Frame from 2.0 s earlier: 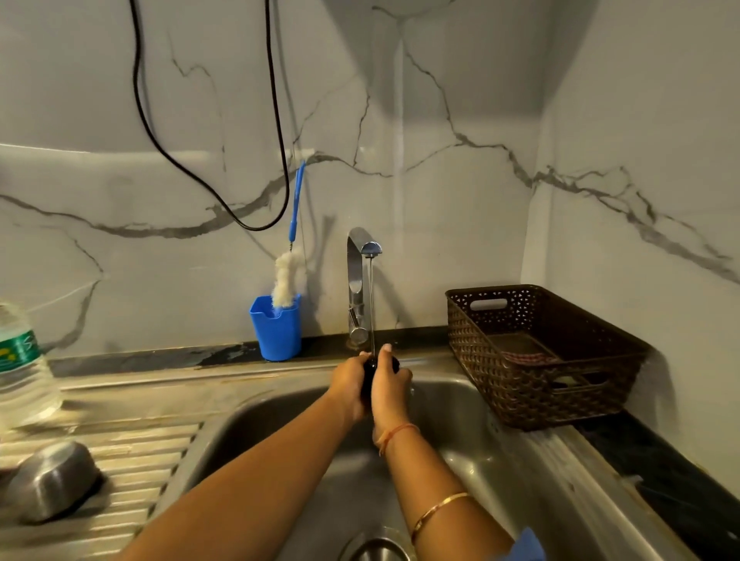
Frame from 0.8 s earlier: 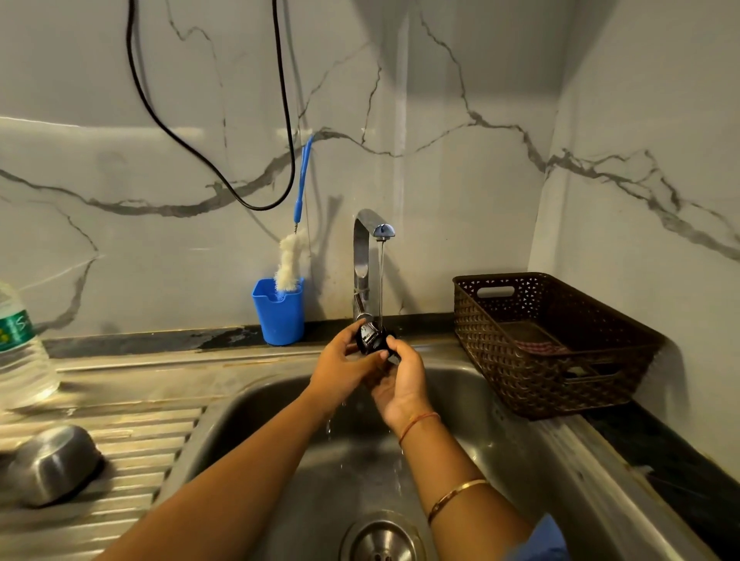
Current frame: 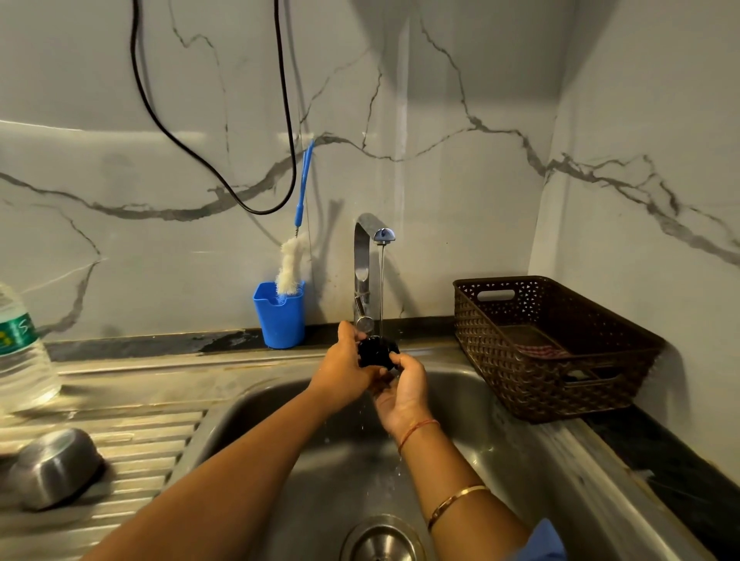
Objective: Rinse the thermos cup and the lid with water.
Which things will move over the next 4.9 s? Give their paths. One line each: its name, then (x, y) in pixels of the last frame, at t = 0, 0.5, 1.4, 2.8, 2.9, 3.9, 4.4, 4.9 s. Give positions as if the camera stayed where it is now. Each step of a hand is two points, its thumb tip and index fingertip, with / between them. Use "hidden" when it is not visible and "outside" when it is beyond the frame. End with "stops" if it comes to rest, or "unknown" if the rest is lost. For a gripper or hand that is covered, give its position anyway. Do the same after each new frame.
black thermos lid: (377, 353) (380, 348) (376, 341) (389, 360) (387, 357) (376, 338) (314, 368) (240, 416)
left hand: (381, 366)/(364, 334) (385, 359)/(376, 324) (398, 345)/(376, 326) (386, 338)/(372, 321) (380, 332)/(385, 336) (387, 339)/(370, 309) (335, 380)/(319, 337) (270, 424)/(251, 377)
right hand: (387, 356)/(378, 349) (391, 349)/(377, 347) (403, 340)/(364, 354) (394, 358)/(379, 349) (393, 356)/(378, 351) (392, 346)/(373, 351) (376, 358)/(363, 368) (353, 397)/(348, 416)

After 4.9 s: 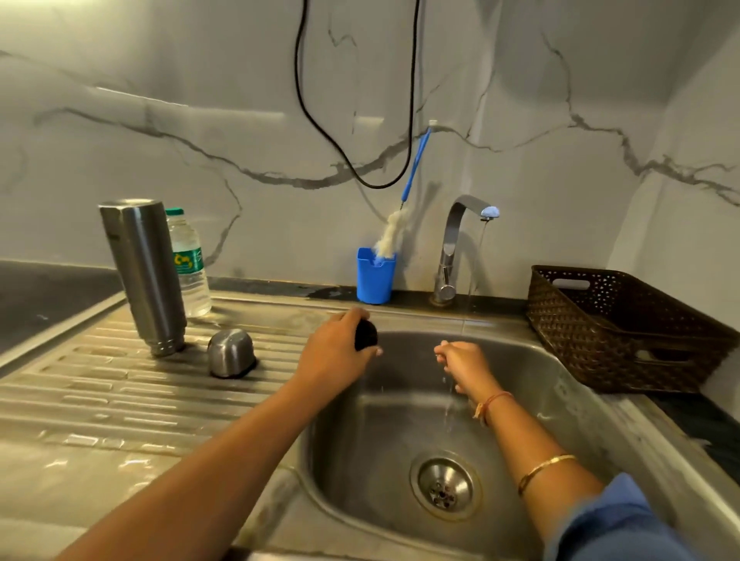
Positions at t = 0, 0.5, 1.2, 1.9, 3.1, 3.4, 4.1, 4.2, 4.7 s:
black thermos lid: (364, 335) (269, 350) (136, 370) (128, 368) stops
small steel thermos cup: (231, 353) (231, 353) (231, 353) (237, 338) (474, 336) (474, 339) (455, 330) (457, 328) (456, 323)
left hand: (383, 346)/(369, 311) (247, 357)/(228, 333) (151, 380)/(129, 337) (273, 347)/(259, 331) (461, 313)/(460, 311) (477, 356)/(481, 348) (464, 313)/(468, 322) (465, 312)/(469, 314) (467, 306)/(457, 315)
right hand: (439, 344)/(435, 357) (419, 340)/(409, 351) (424, 346)/(416, 360) (462, 345)/(452, 353) (482, 325)/(476, 319) (479, 326)/(472, 324) (465, 331)/(466, 319) (469, 332)/(471, 316) (481, 329)/(490, 308)

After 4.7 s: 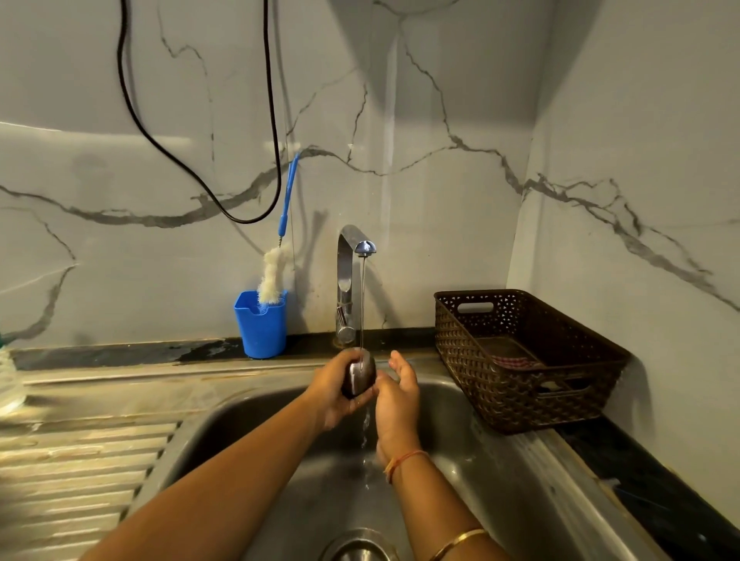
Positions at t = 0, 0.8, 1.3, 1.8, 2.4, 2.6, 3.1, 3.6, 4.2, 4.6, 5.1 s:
small steel thermos cup: (357, 372) (383, 386) (341, 407) (351, 394) (314, 397) (303, 408) (269, 457) (240, 440) (230, 472) (79, 421) (42, 452)
left hand: (364, 353)/(359, 362) (364, 360)/(366, 378) (325, 346)/(317, 331) (362, 342)/(349, 305) (295, 367)/(322, 395) (319, 432)/(298, 382) (286, 486)/(267, 421) (260, 470)/(231, 396) (239, 495)/(215, 425) (77, 449)/(39, 394) (40, 472)/(13, 431)
right hand: (381, 379)/(391, 350) (373, 402)/(374, 383) (342, 425)/(337, 390) (351, 415)/(348, 387) (324, 390)/(310, 395) (317, 398)/(295, 422) (337, 418)/(323, 437) (311, 475)/(322, 480) (304, 442)/(313, 461) (305, 458)/(311, 470) (307, 459)/(311, 470)

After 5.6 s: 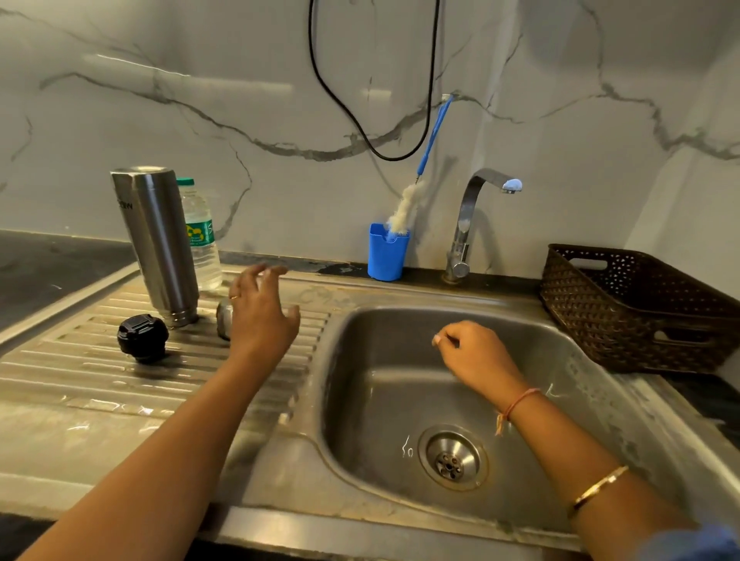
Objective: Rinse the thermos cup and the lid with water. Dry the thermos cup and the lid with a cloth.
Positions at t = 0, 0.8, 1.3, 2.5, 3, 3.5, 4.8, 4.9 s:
red checkered cloth: hidden hidden hidden (474, 304) (418, 341) (417, 354) (439, 370) (440, 389)
left hand: (294, 305)/(282, 266) (418, 348)/(414, 337) (416, 346)/(412, 330) (422, 319)/(437, 335) (398, 318)/(430, 322) (399, 322)/(421, 329) (396, 334)/(391, 323) (363, 345)/(366, 328)
right hand: (436, 332)/(438, 351) (613, 235)/(611, 262) (590, 316)/(600, 328) (525, 261)/(489, 285) (437, 313)/(424, 311) (414, 349)/(426, 348) (430, 349)/(432, 346) (425, 365)/(429, 366)

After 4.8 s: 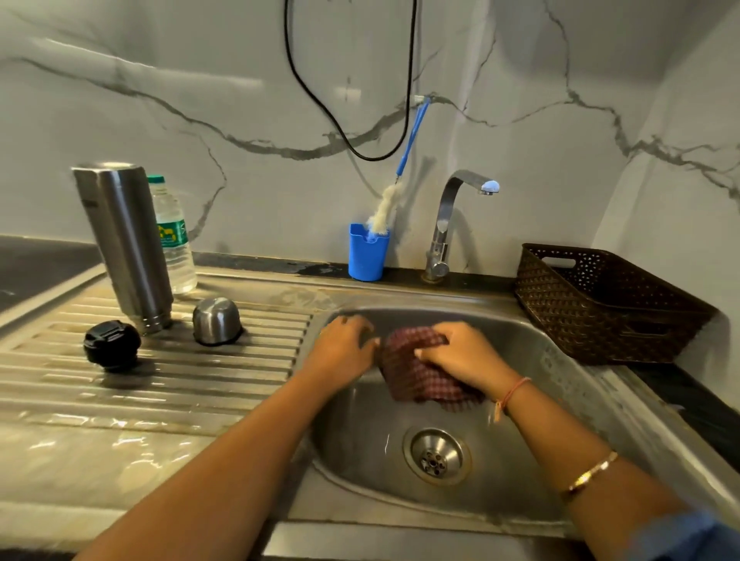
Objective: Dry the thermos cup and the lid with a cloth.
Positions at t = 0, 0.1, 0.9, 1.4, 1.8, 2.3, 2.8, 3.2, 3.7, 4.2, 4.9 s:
steel thermos flask: (126, 245) (126, 245) (126, 245) (97, 237) outside (267, 303) (346, 311) (339, 311) (344, 296) (341, 296) (398, 256)
red checkered cloth: (424, 368) (426, 387) (395, 385) (396, 385) (395, 381) (416, 360) (407, 329) (379, 342) (403, 356) (394, 342) (436, 348)
left hand: (380, 334)/(374, 323) (347, 345)/(349, 329) (137, 279)/(76, 239) (132, 274)/(81, 246) (16, 293)/outside (304, 306)/(267, 295) (386, 302)/(371, 319) (368, 295)/(370, 317) (371, 294)/(360, 302) (362, 283)/(348, 300) (447, 272)/(409, 267)
right hand: (414, 348)/(416, 345) (409, 364)/(413, 364) (386, 365)/(388, 360) (387, 363)/(388, 356) (386, 359)/(389, 351) (415, 336)/(414, 330) (401, 367)/(396, 323) (380, 398)/(384, 317) (391, 326)/(393, 327) (382, 363)/(416, 300) (413, 356)/(424, 313)

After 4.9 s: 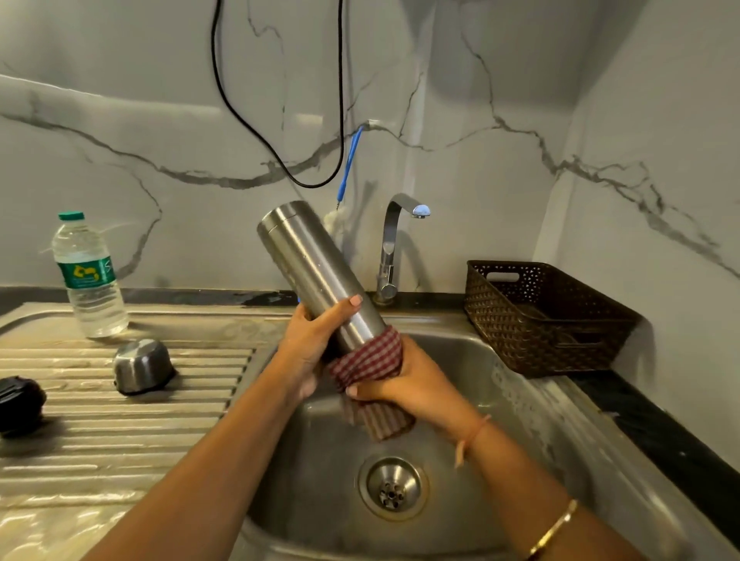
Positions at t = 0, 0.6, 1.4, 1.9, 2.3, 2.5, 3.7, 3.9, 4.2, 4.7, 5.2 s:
steel thermos flask: (327, 287) (336, 280) (323, 281) (310, 304) (302, 318) (312, 309) (371, 337) (372, 347) (356, 339) (370, 336) (368, 296)
red checkered cloth: (372, 379) (379, 381) (399, 355) (398, 350) (338, 368) (330, 360) (369, 247) (382, 258) (367, 326) (366, 267) (435, 241)
left hand: (372, 302)/(346, 295) (384, 323)/(358, 297) (384, 309)/(354, 292) (373, 332)/(319, 316) (320, 323)/(330, 333) (314, 332)/(345, 331) (404, 418)/(355, 321) (406, 418)/(355, 327) (383, 401)/(339, 340) (394, 409)/(350, 325) (322, 340)/(302, 321)
right hand: (346, 391)/(361, 342) (355, 395)/(358, 354) (400, 316)/(369, 330) (390, 330)/(373, 336) (323, 347)/(331, 313) (319, 330)/(343, 293) (354, 217)/(365, 229) (383, 225)/(358, 247) (366, 300)/(346, 313) (344, 247)/(383, 211) (411, 215)/(413, 232)

